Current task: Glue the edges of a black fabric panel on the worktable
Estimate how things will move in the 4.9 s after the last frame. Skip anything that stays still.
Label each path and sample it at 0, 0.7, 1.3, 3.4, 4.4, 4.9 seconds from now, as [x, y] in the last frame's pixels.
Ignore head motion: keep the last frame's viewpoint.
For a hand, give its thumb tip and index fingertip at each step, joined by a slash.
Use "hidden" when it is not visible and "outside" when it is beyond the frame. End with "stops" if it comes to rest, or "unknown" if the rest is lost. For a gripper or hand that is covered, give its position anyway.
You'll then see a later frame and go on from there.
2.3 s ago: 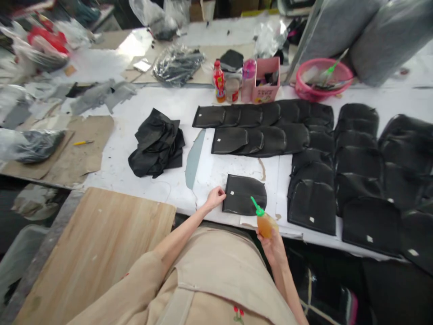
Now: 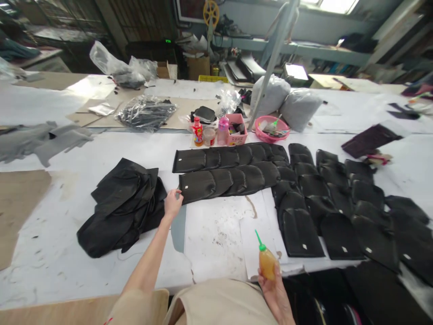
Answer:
glue bottle with green nozzle: [267, 262] [262, 253] [263, 253] [272, 258] hidden [278, 260]
left hand: [180, 196]/[180, 194] [149, 214]/[156, 214] [136, 200]/[134, 196] unknown
right hand: [273, 262]/[267, 258] [267, 254]/[262, 249] [268, 251]/[262, 248] [280, 259]/[274, 252] unknown

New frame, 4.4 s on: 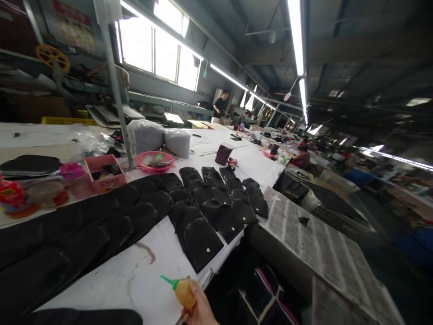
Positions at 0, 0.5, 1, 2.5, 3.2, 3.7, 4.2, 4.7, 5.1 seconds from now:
glue bottle with green nozzle: hidden [191, 287] [200, 284] [178, 257] [177, 259] [180, 263] [184, 272] [188, 280] [191, 287]

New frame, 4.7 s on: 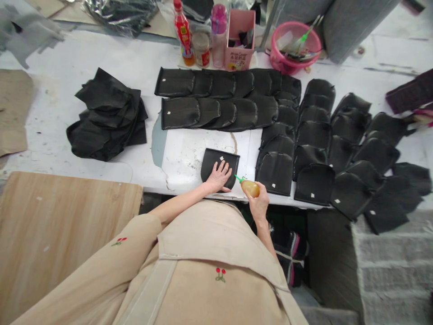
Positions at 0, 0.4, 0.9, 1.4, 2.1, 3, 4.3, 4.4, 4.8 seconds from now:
glue bottle with green nozzle: [250, 188] [249, 193] [247, 200] [247, 203] [246, 202] [258, 201] [251, 202] stops
right hand: [246, 188]/[254, 183] [245, 193]/[253, 188] [243, 200]/[251, 194] [243, 204]/[250, 197] [243, 204]/[250, 197] [256, 203]/[264, 198] [247, 203]/[256, 197] [248, 202]/[256, 196] [245, 203]/[253, 197]

